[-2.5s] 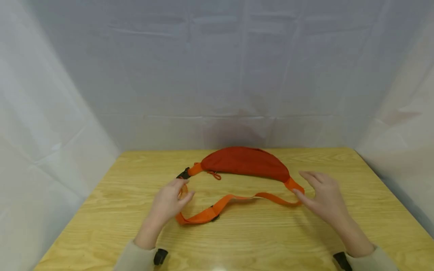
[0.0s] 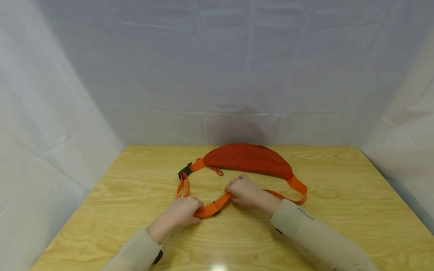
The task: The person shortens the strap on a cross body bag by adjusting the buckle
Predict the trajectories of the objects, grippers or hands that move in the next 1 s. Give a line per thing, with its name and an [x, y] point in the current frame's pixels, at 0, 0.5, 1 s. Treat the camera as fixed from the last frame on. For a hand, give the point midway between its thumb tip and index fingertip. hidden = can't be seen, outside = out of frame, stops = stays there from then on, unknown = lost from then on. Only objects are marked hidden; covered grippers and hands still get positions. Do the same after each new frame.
left hand: [196, 214] [194, 211] [200, 201]

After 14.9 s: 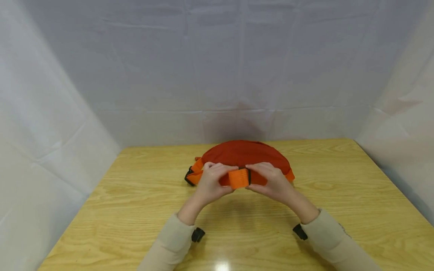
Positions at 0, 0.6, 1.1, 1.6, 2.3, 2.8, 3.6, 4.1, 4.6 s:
left hand: [231, 176] [230, 177] [231, 177] [229, 176] [224, 174] [209, 173] [195, 175] [196, 175] [199, 175]

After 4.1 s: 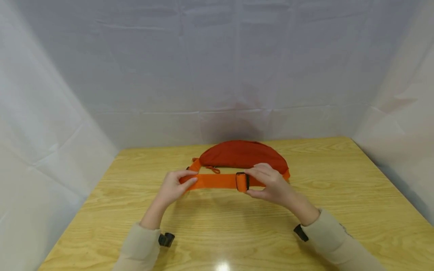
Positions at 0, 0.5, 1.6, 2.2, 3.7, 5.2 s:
left hand: [194, 176] [197, 176] [188, 178] [205, 177] [231, 177] [234, 178]

